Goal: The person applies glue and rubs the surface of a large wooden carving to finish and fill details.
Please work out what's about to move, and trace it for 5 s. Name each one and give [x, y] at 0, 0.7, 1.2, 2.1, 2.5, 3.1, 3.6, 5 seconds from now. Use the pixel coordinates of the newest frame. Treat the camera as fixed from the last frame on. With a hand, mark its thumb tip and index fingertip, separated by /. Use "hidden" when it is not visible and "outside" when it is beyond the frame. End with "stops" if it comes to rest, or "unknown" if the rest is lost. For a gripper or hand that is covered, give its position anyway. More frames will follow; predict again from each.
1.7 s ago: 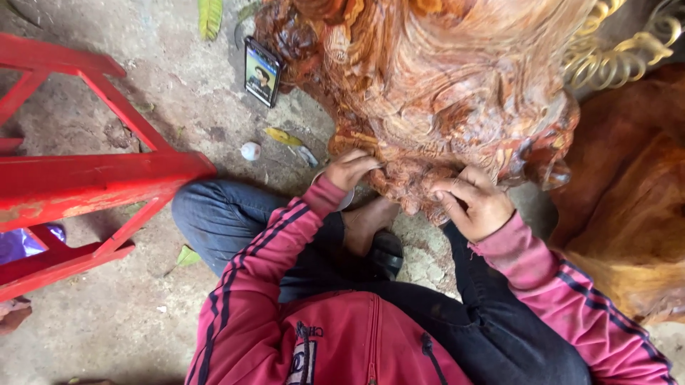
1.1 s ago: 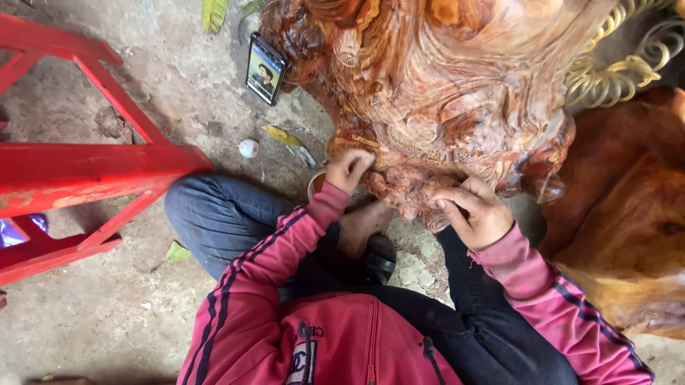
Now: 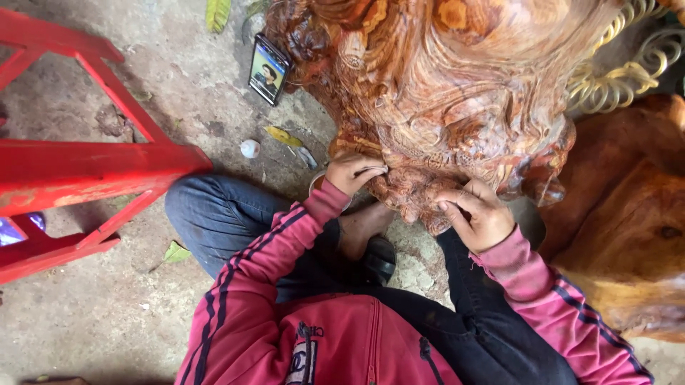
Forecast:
left hand: [383, 170]/[387, 159] [378, 166]/[379, 165] [383, 165]/[382, 161] [373, 143]/[377, 144] [378, 149]/[378, 150] [375, 147]/[375, 146] [385, 162]/[381, 160] [381, 167]/[382, 166]

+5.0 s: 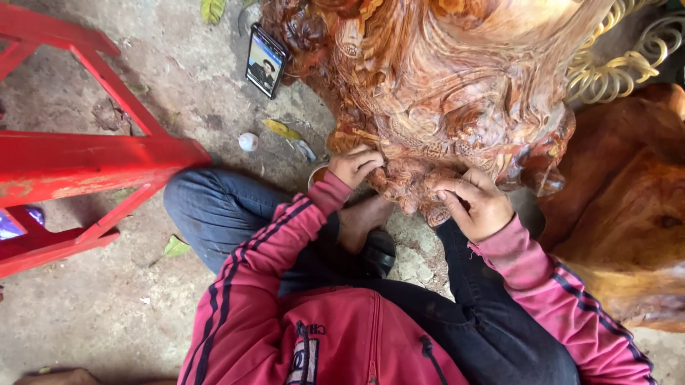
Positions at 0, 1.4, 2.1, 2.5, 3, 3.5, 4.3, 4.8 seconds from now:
left hand: [379, 160]/[380, 159] [379, 162]/[384, 162] [368, 159]/[372, 156] [384, 172]/[380, 167] [400, 172]/[404, 170] [456, 291]/[463, 295] [420, 192]/[432, 189] [411, 170]/[425, 168]
right hand: [443, 191]/[437, 186] [443, 192]/[437, 185] [446, 191]/[439, 186] [444, 190]/[438, 185] [448, 198]/[445, 194] [472, 312]/[481, 301] [444, 223]/[449, 208] [446, 210]/[442, 188]

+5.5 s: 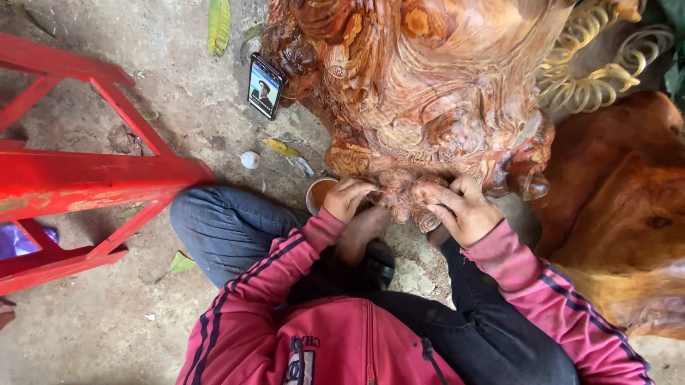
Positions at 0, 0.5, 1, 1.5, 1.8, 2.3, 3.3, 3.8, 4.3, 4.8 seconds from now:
left hand: [364, 187]/[376, 185] [374, 180]/[373, 178] [357, 191]/[355, 190] [360, 191]/[358, 189] [365, 181]/[364, 182] [362, 186]/[360, 187] [364, 186]/[363, 185] [368, 199]/[368, 197] [370, 193]/[368, 197] [377, 194]/[374, 200]

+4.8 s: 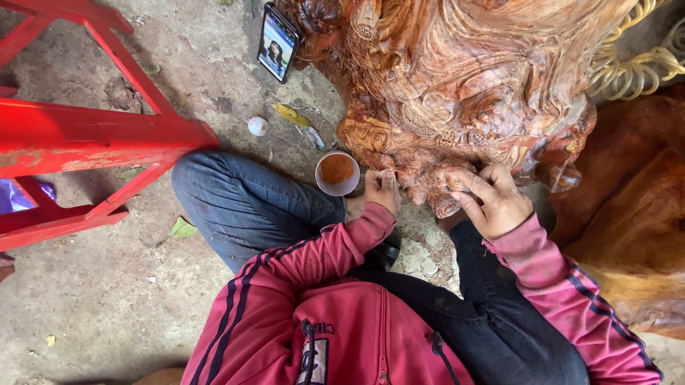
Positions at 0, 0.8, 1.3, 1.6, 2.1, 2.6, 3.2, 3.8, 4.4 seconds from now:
left hand: [391, 173]/[388, 180] [376, 171]/[374, 178] [379, 163]/[377, 167] [382, 164]/[378, 169] [390, 176]/[385, 178] [382, 169]/[380, 175] [393, 182]/[387, 181] [392, 183]/[396, 178] [388, 183]/[390, 180]

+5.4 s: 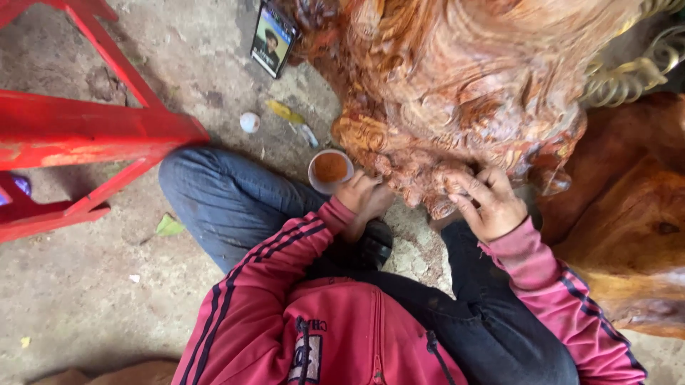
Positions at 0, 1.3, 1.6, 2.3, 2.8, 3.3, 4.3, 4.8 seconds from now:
small plastic cup of orange-brown powder: [331, 170] [326, 168] [303, 161] stops
left hand: [383, 189]/[377, 179] [308, 159]/[301, 157] [294, 152]/[283, 147] [371, 178]/[366, 173] [380, 181]/[372, 172] [384, 180]/[385, 155] [389, 187]/[393, 177] [392, 196]/[394, 191]

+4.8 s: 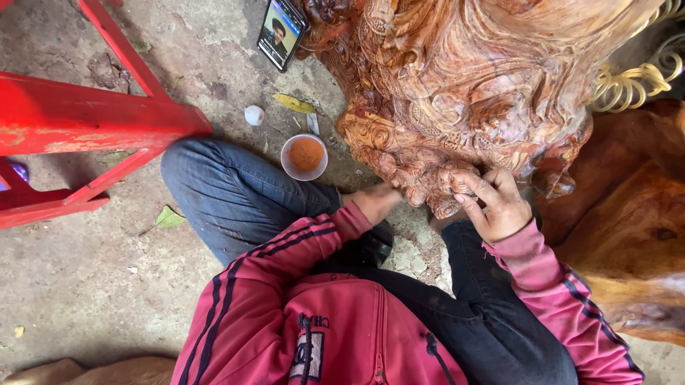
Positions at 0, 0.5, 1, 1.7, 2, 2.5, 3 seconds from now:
left hand: [396, 194]/[398, 190] [389, 190]/[388, 181] [381, 163]/[381, 160] [384, 159]/[385, 156] [387, 151]/[395, 147] [386, 155]/[390, 150] [378, 148]/[386, 148]

